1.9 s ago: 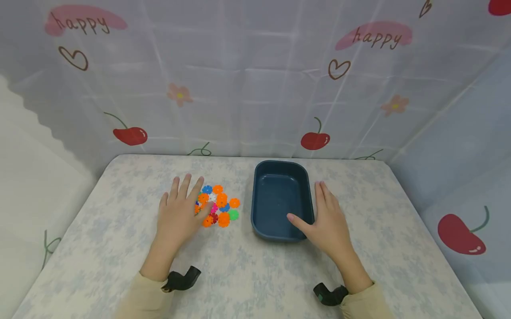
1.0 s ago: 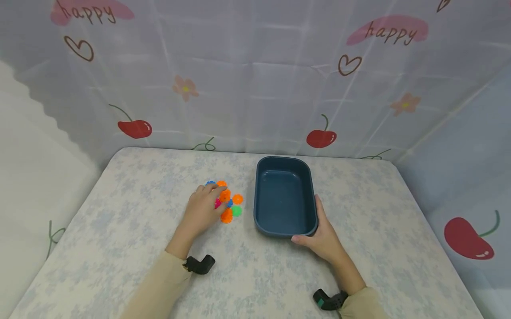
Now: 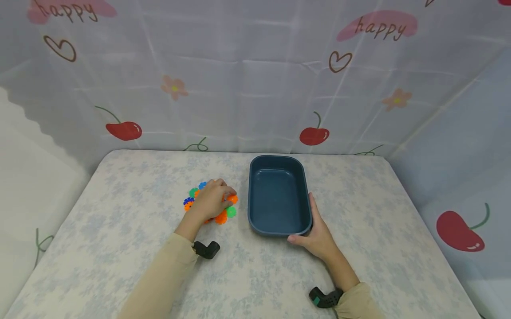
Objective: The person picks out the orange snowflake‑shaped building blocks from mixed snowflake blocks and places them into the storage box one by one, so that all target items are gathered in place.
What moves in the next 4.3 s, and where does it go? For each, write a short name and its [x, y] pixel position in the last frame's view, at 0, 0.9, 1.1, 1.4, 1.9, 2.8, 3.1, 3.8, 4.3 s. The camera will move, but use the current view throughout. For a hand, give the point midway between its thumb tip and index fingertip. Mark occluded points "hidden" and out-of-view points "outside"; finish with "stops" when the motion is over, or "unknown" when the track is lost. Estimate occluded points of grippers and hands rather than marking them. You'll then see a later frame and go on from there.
orange snowflake block: [233, 198] [227, 190] [236, 184] [264, 174] [291, 163] [288, 180] stops
left hand: [237, 200] [234, 191] [242, 185] [268, 175] [295, 163] [292, 180] [289, 183] [296, 170] [242, 190]

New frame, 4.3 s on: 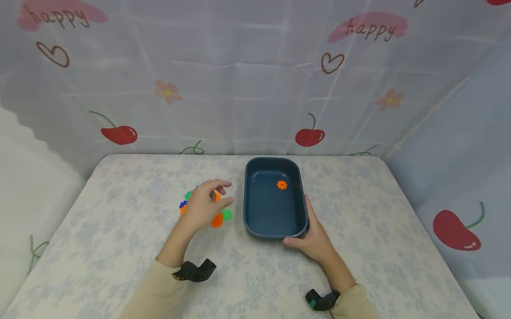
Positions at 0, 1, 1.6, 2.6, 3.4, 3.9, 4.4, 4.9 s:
orange snowflake block: [211, 189] [210, 188] [210, 186] [240, 179] [284, 187] [283, 196] stops
left hand: [236, 192] [211, 187] [214, 187] [246, 180] [288, 187] [286, 195] [286, 199] [274, 191]

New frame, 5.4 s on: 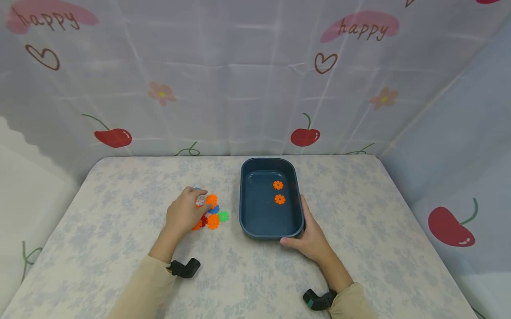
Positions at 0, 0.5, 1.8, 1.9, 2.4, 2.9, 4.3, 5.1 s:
orange snowflake block: [211, 202] [212, 201] [256, 194] [264, 197] [278, 210] [281, 215] [281, 208] [281, 208]
left hand: [212, 200] [215, 202] [260, 196] [268, 199] [284, 210] [286, 216] [266, 197] [215, 199]

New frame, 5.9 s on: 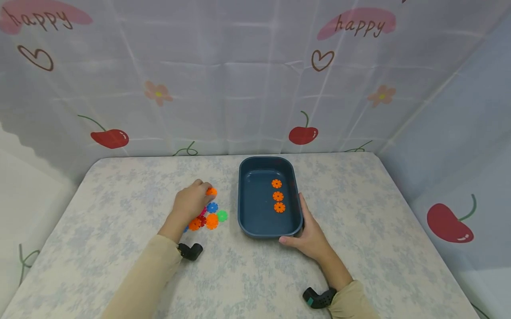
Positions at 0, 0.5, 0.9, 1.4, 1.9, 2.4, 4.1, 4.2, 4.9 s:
orange snowflake block: [212, 191] [214, 186] [240, 186] [272, 212] [276, 220] stops
left hand: [215, 194] [218, 187] [243, 189] [275, 213] [281, 223] [281, 225] [215, 224] [216, 226] [212, 218]

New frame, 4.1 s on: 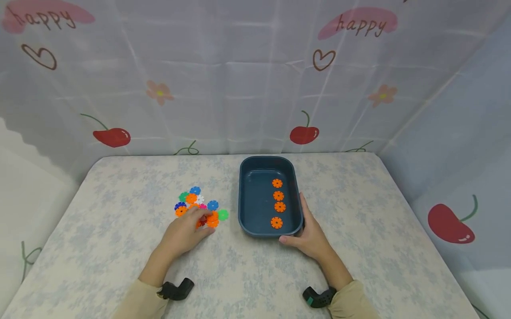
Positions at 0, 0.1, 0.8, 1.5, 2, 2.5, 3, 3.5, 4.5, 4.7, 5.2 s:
orange snowflake block: [212, 219] [212, 219] [210, 215] [211, 218] [214, 218] [211, 217] [230, 209] [264, 206] [268, 210] stops
left hand: [216, 223] [216, 225] [212, 217] [215, 221] [217, 220] [215, 218] [235, 210] [267, 209] [273, 212] [274, 210] [261, 201]

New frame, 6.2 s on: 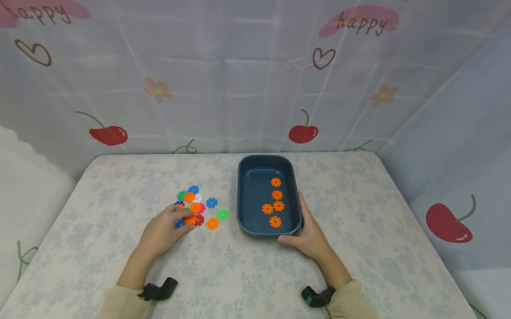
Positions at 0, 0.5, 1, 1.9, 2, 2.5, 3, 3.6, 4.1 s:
orange snowflake block: [190, 221] [191, 221] [191, 219] [246, 198] [252, 196] [262, 198] [266, 194] [266, 197] [267, 198]
left hand: [196, 222] [194, 223] [194, 220] [252, 200] [258, 199] [268, 200] [271, 196] [271, 196] [265, 186]

